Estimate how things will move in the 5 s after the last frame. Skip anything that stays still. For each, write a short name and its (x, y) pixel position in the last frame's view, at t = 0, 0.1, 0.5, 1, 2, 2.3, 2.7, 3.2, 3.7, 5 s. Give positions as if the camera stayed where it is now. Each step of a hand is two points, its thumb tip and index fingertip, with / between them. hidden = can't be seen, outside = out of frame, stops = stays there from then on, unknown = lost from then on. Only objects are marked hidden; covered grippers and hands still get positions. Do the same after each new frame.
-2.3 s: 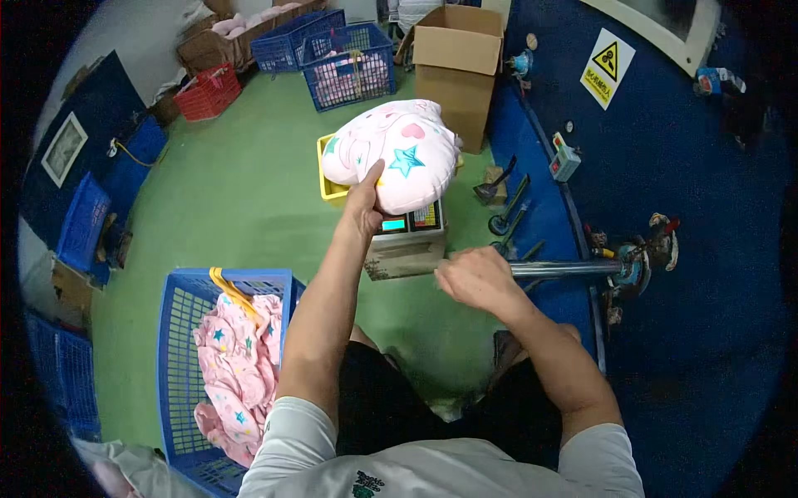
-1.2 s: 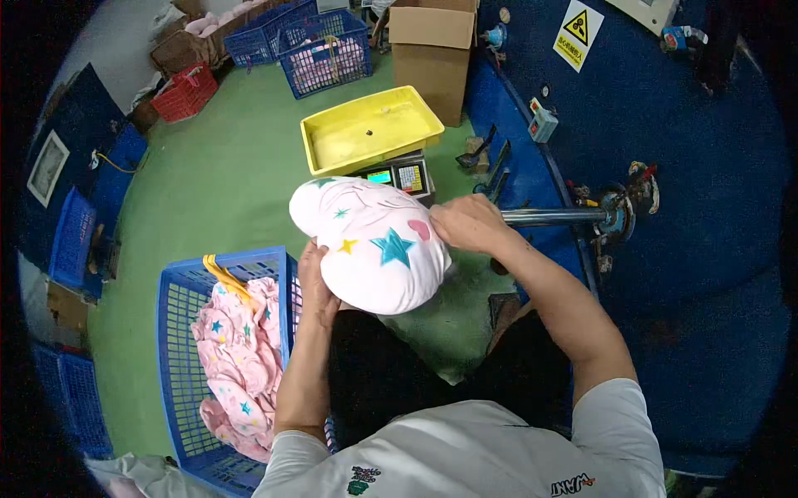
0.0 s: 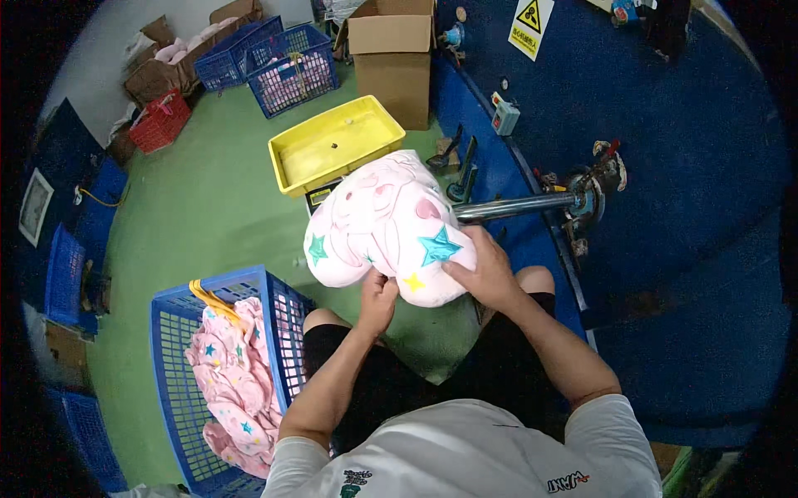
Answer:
stuffed pink star-patterned pillow: (387, 227) (380, 226) (396, 226) (409, 178) (361, 173) (334, 143) (334, 140) (334, 140) (334, 140) (286, 271)
left hand: (402, 278)/(398, 256) (391, 279)/(390, 258) (433, 278)/(424, 265) (405, 223)/(399, 210) (342, 223)/(326, 204) (318, 168)/(314, 165) (314, 193)/(321, 200) (400, 319)/(395, 312) (392, 300)/(390, 296) (256, 332)/(257, 319)
right hand: (454, 256)/(457, 238) (443, 265)/(446, 248) (493, 268)/(496, 259) (438, 261)/(459, 243) (410, 227)/(424, 213) (406, 234)/(419, 231) (406, 231)/(418, 229) stops

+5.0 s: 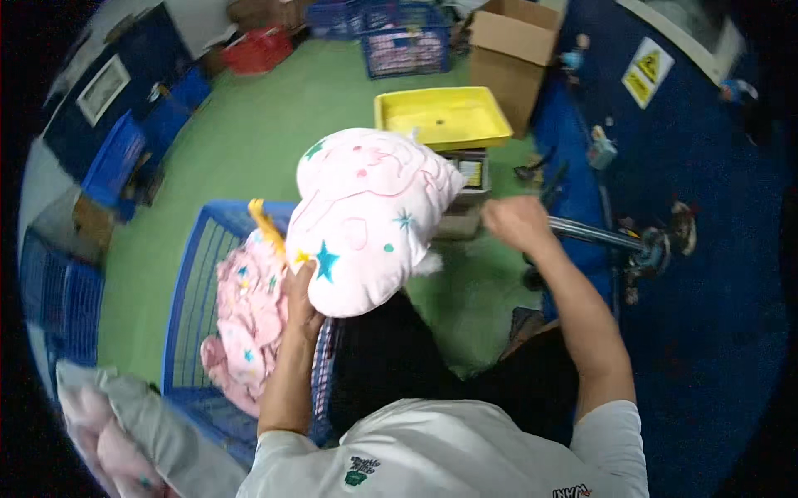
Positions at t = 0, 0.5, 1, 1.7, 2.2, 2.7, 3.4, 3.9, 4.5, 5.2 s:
stuffed pink star-patterned pillow: (368, 214) (268, 290) (286, 298) stops
pink star-patterned pillow cover: (242, 350) (242, 350) (242, 350) (230, 338) (238, 298) (385, 339) (384, 348) (396, 346) (474, 262) (466, 266)
left hand: (313, 262)/(317, 250) (266, 314)/(272, 308) (264, 335)/(280, 337) (225, 348)/(224, 353) (216, 269)/(216, 268) (392, 395)/(388, 393) (434, 354)/(417, 349) (425, 297)/(424, 305) (471, 211)/(472, 215) (476, 214)/(477, 218)
right hand: (493, 215)/(505, 221) (504, 208)/(519, 215) (510, 202)/(528, 208) (519, 201)/(536, 209) (504, 210)/(518, 213) (497, 210)/(507, 212) (495, 207)/(507, 210) (493, 212)/(505, 215) (492, 222)/(498, 224) (493, 226)/(498, 228)

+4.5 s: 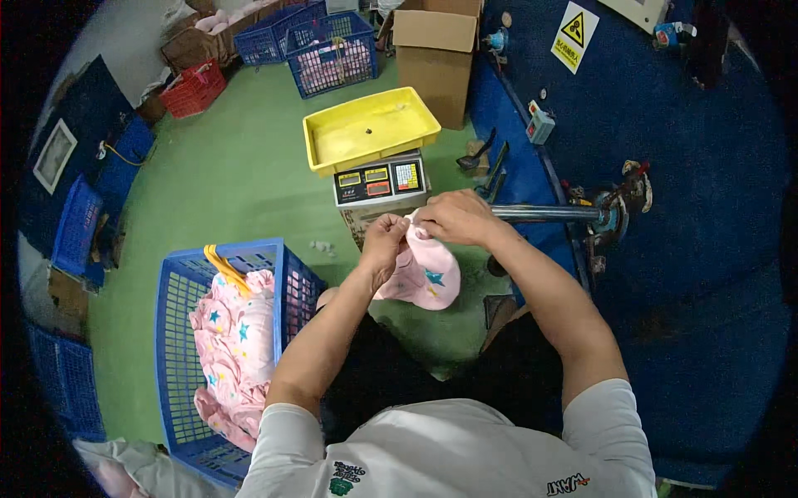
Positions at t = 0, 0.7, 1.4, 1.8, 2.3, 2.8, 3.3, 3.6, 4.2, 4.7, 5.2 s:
stuffed pink star-patterned pillow: (256, 339) (256, 339) (256, 339) (256, 339) (256, 339) (256, 339) (256, 339) (256, 339) (256, 339) (263, 328) (252, 307)
pink star-patterned pillow cover: (420, 266) (412, 273) (438, 273) (425, 254) (464, 256) (446, 269) (476, 260) (504, 249) (470, 253) (438, 240) (455, 243)
left hand: (406, 216)/(408, 220) (412, 218)/(414, 221) (421, 230)/(424, 231) (427, 227)/(431, 230) (431, 218)/(434, 223) (434, 212)/(436, 218) (434, 218)/(431, 212) (422, 245)/(413, 227) (351, 289)/(336, 270) (259, 341)/(268, 342) (238, 327)/(242, 323)
right hand: (429, 224)/(436, 224) (431, 227)/(437, 227) (434, 230)/(439, 224) (440, 223)/(443, 216) (462, 213)/(464, 206) (448, 246)/(447, 247) (506, 208)/(494, 216) (589, 229)/(581, 236) (515, 216)/(526, 187) (521, 215)/(534, 188) (523, 183)/(527, 167)

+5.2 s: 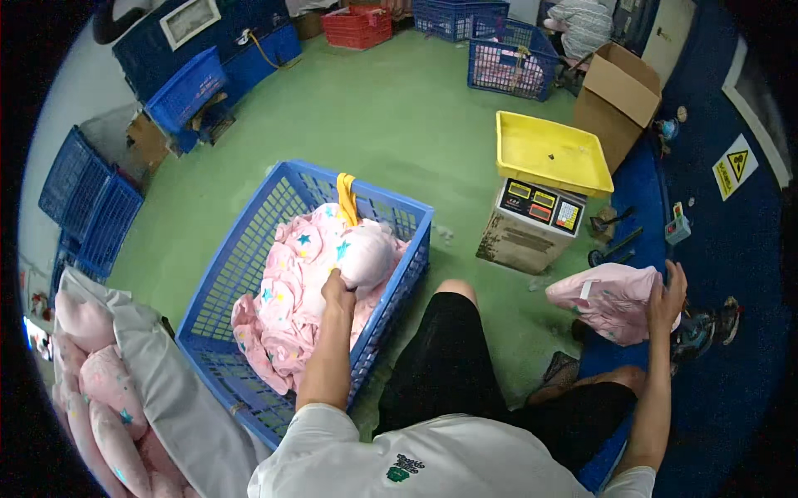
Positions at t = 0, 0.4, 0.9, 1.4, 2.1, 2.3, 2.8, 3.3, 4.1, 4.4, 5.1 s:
stuffed pink star-patterned pillow: (363, 254) (452, 151) (561, 150) (561, 150) (561, 150) (561, 149) (464, 315) (459, 324) (467, 326) stops
pink star-patterned pillow cover: (611, 300) (625, 296) (632, 295) (617, 295) stops
wad of white stuffing: hidden hidden hidden hidden hidden hidden hidden hidden (532, 321) (533, 321) (494, 382)
left hand: (336, 265)/(341, 263) (440, 200)/(429, 180) (518, 188)/(514, 191) (504, 309)/(501, 302) (506, 164)/(495, 153) (538, 148)/(528, 142) (474, 275)/(474, 247) (502, 305)/(503, 272) (490, 289)/(494, 261) stops
right hand: (660, 275)/(667, 263) (657, 260)/(655, 276) (655, 263)/(653, 279) (652, 263)/(651, 270) (610, 168)/(612, 173) (591, 161)/(587, 165) (496, 347)/(496, 339) (479, 366)/(483, 366) (511, 343)/(520, 337) (527, 338)/(522, 342) (494, 364)/(493, 358)

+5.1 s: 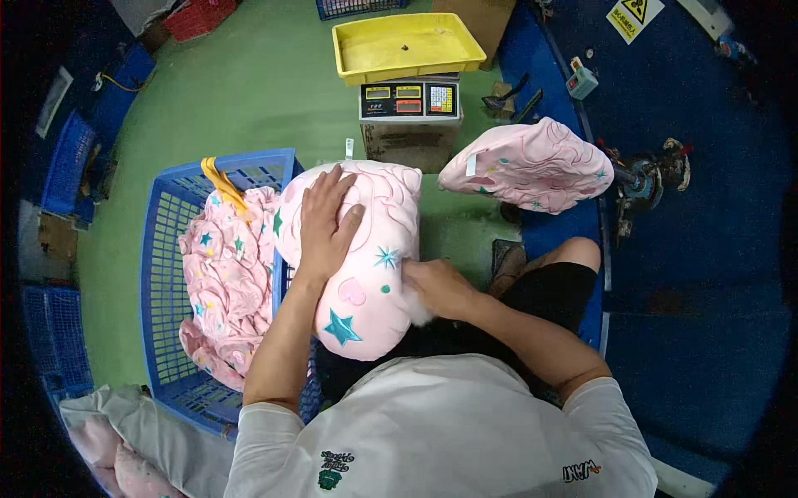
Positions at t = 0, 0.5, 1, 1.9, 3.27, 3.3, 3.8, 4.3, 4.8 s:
stuffed pink star-patterned pillow: (358, 255) (366, 249) (370, 252) (366, 271) (186, 376) (165, 383) hidden hidden hidden
wad of white stuffing: (418, 303) (571, 293) hidden hidden hidden hidden hidden hidden hidden
left hand: (359, 210)/(354, 178) (367, 214)/(359, 181) (385, 228)/(372, 183) (364, 236)/(332, 191) (184, 330)/(178, 310) (159, 361)/(153, 341) unknown
right hand: (409, 284)/(405, 278) (573, 278)/(562, 273) (561, 369)/(560, 352) (411, 326)/(422, 342) (295, 208)/(273, 177) (298, 206)/(277, 176) (353, 218)/(343, 200) (441, 133)/(431, 117) (561, 136)/(562, 135)

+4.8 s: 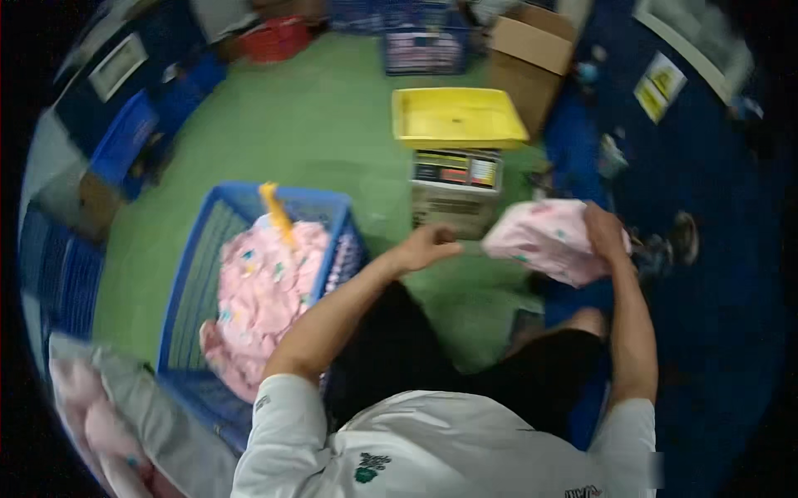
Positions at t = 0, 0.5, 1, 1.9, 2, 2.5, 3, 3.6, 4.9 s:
pink star-patterned pillow cover: (551, 238) (560, 204) (567, 211) (540, 204) (541, 211) (522, 209) (532, 201) (539, 197) (519, 222)
left hand: (458, 250)/(456, 235) (496, 206)/(482, 181) (509, 207)/(495, 174) (505, 190)/(489, 167) (503, 196)/(488, 170) (478, 206)/(462, 176) (469, 178)/(456, 155) (474, 167)/(465, 143) (433, 256)/(428, 226)
right hand: (583, 214)/(585, 213) (596, 189)/(598, 201) (587, 210)/(600, 211) (602, 197)/(606, 202) (599, 194)/(603, 198) (582, 196)/(590, 203) (590, 189)/(595, 200) (599, 187)/(599, 199) (550, 203)/(566, 208)

